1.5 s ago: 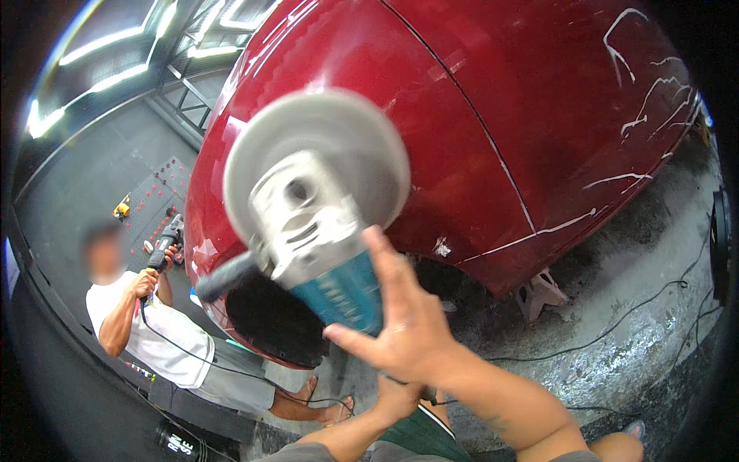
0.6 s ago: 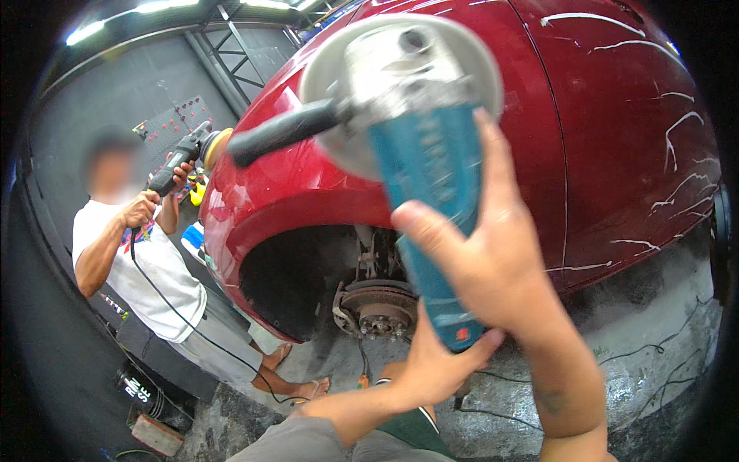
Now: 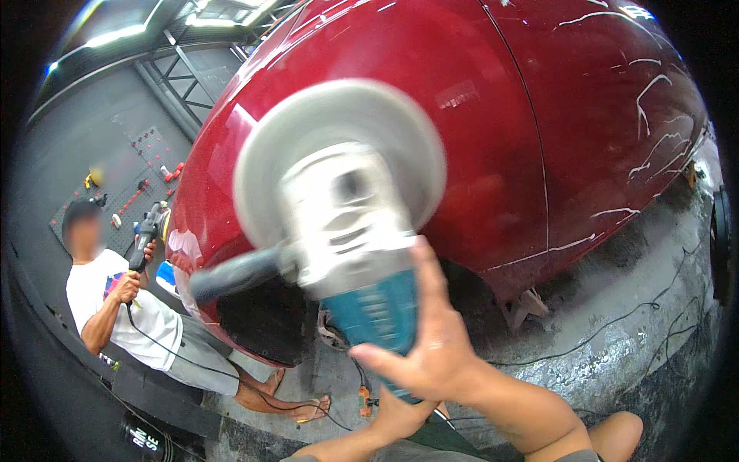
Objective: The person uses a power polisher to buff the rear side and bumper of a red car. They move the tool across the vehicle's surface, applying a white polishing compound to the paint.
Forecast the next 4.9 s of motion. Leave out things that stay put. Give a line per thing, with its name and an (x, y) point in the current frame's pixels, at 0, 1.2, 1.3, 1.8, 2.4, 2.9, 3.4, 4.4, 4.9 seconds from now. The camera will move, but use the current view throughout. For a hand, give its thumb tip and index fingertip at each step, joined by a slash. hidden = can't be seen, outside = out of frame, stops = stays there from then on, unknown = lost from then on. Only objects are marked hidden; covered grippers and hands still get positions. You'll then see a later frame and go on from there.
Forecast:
teal and silver power polisher with white pad: (350, 243) (375, 142) (387, 135) (283, 242) (333, 273) (543, 243) (304, 245) (480, 313) (587, 266)
left hand: (444, 388)/(426, 356) (407, 357)/(379, 304) (415, 346)/(384, 292) (414, 375)/(407, 365) (432, 387)/(409, 357) (507, 347)/(483, 316) (413, 375)/(405, 361) (418, 379)/(407, 344) (536, 346)/(517, 307)
right hand: (359, 352)/(422, 234) (333, 232)/(432, 135) (343, 218)/(433, 133) (307, 341)/(341, 231) (352, 358)/(399, 262) (526, 283)/(559, 254) (348, 332)/(401, 227) (472, 347)/(487, 313) (589, 287)/(583, 266)

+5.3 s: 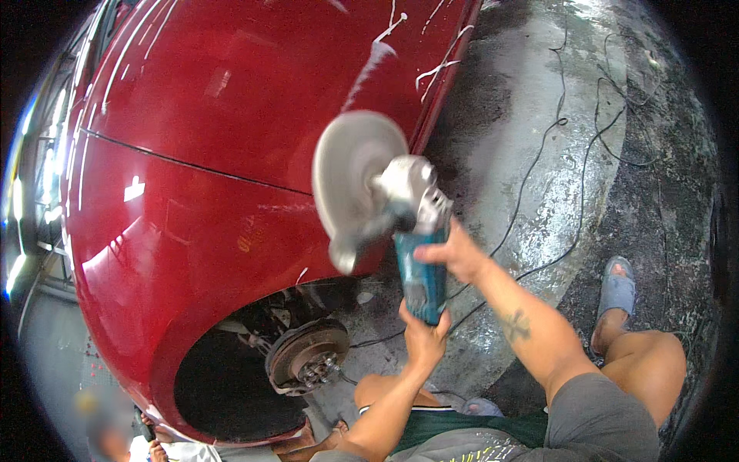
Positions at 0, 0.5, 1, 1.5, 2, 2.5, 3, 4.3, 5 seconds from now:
teal and silver power polisher with white pad: (410, 214) (430, 159) (420, 204) (479, 112) (438, 196) (472, 132) (411, 266) (346, 334) (343, 310)
left hand: (447, 310)/(404, 297) (454, 270)/(410, 252) (435, 307)/(391, 285) (471, 223)/(420, 181) (434, 315)/(385, 282) (474, 240)/(427, 207) (403, 364)/(366, 336) (367, 421)/(325, 397) (370, 402)/(324, 379)
right hand: (415, 257)/(409, 219) (432, 185)/(429, 163) (423, 234)/(416, 207) (505, 116)/(454, 118) (455, 217)/(420, 209) (489, 140)/(452, 147) (423, 295)/(394, 282) (346, 373)/(346, 337) (339, 351)/(354, 297)

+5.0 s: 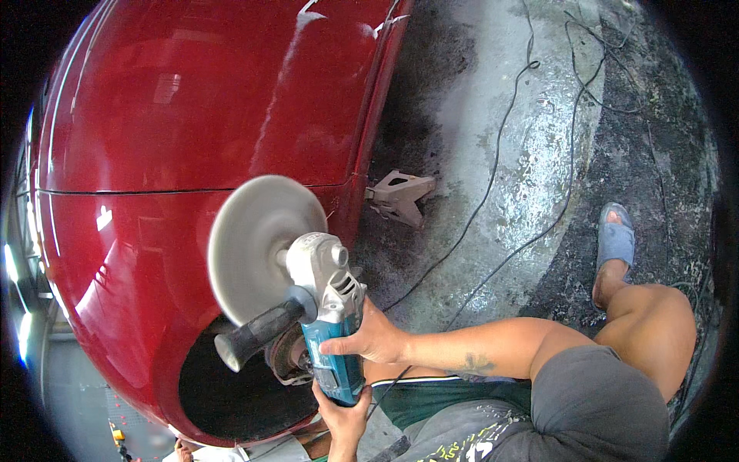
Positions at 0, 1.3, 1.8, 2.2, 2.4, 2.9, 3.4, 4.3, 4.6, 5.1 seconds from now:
teal and silver power polisher with white pad: (321, 300) (243, 325) (336, 261) (243, 355) (291, 289) (346, 118) (341, 136) (250, 23) (216, 117) (309, 73)
left hand: (369, 387)/(319, 372) (363, 380)/(319, 372) (377, 360)/(332, 342) (359, 386)/(320, 381) (369, 367)/(319, 356) (404, 253)/(337, 233) (404, 256)/(338, 247) (387, 143)/(319, 151) (368, 206)/(313, 216) (399, 186)/(341, 190)
right hand: (320, 348)/(328, 286) (265, 383)/(267, 284) (319, 313)/(345, 257) (271, 410)/(262, 322) (289, 354)/(305, 271) (344, 142)/(363, 104) (340, 176)/(369, 118) (236, 40)/outside (216, 157)/(257, 43) (299, 101)/(345, 28)

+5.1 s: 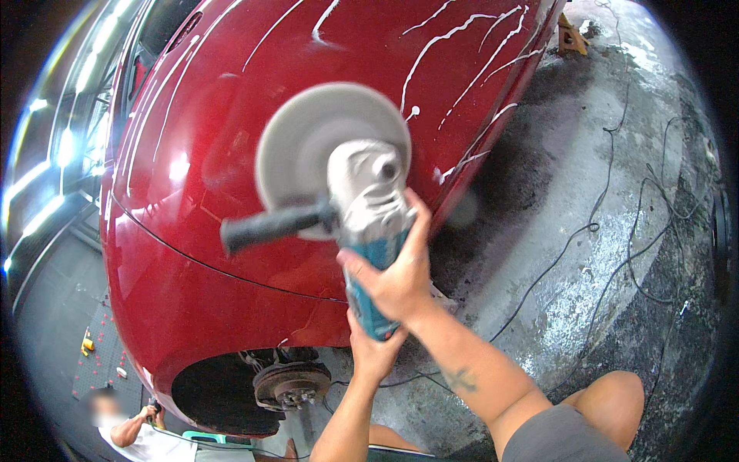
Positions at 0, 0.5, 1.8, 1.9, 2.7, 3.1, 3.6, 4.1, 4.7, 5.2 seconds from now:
teal and silver power polisher with white pad: (367, 210) (363, 202) (275, 157) (261, 168) (255, 267) (383, 171) (188, 320) (280, 129) (185, 293) (237, 293)
left hand: (404, 325)/(362, 305) (409, 316)/(368, 294) (392, 289)/(346, 273) (387, 296)/(340, 279) (391, 331)/(361, 312) (431, 300)/(385, 285) (345, 355)/(330, 343) (393, 263)/(353, 251) (313, 359)/(310, 346) (382, 352)/(364, 344)
right hand: (337, 259)/(403, 194) (342, 249)/(407, 183) (269, 232)/(336, 126) (263, 246)/(325, 137) (283, 333)/(294, 240) (367, 231)/(417, 170) (224, 377)/(199, 296) (253, 198)/(303, 107) (218, 357)/(208, 268) (265, 353)/(267, 263)

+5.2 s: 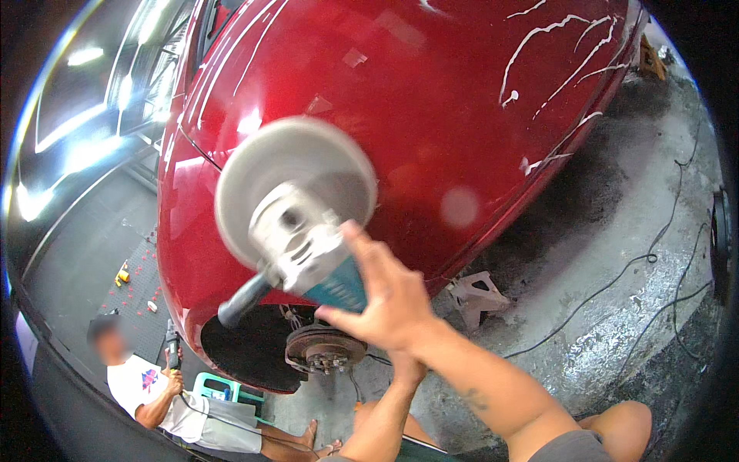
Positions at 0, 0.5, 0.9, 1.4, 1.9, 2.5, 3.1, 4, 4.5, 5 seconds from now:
teal and silver power polisher with white pad: (303, 245) (360, 192) (200, 285) (229, 277) (371, 249) (262, 337) (269, 354) (383, 278) (452, 273) (496, 253)
left hand: (433, 333)/(418, 321) (448, 312)/(416, 287) (299, 341)/(321, 324) (346, 353)/(353, 333) (420, 356)/(384, 325) (356, 383)/(337, 358) (325, 383)/(306, 367) (416, 355)/(389, 331) (435, 365)/(407, 336) (460, 349)/(431, 315)
right hand: (325, 314)/(350, 219) (353, 268)/(408, 173) (237, 339)/(215, 270) (260, 337)/(252, 257) (348, 322)/(382, 254) (280, 380)/(288, 322) (280, 392)/(290, 340) (367, 337)/(410, 284) (423, 320)/(456, 290) (464, 289)/(482, 269)

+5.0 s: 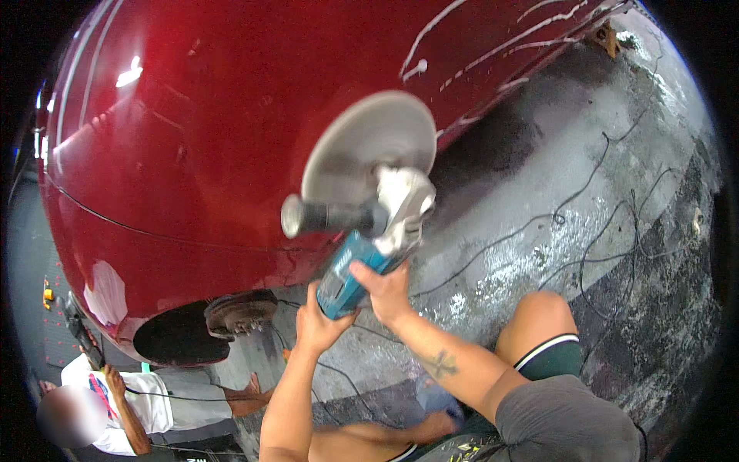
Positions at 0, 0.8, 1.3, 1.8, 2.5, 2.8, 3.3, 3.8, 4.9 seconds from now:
teal and silver power polisher with white pad: (381, 219) (364, 255) (446, 201) (548, 97) (438, 198) (396, 232) (537, 110) (534, 116) (574, 88)
left hand: (356, 313)/(322, 283) (318, 338)/(284, 293) (389, 304)/(355, 254) (518, 187)/(484, 138) (396, 299)/(364, 249) (359, 335)/(321, 290) (486, 212)/(462, 152) (486, 217)/(460, 157) (535, 177)/(506, 122)
right hand: (348, 267)/(366, 239) (349, 296)/(339, 265) (455, 229)/(412, 211) (562, 115)/(524, 103) (447, 222)/(408, 215) (405, 263)/(369, 248) (556, 132)/(506, 113) (554, 137)/(503, 115) (592, 105)/(549, 87)

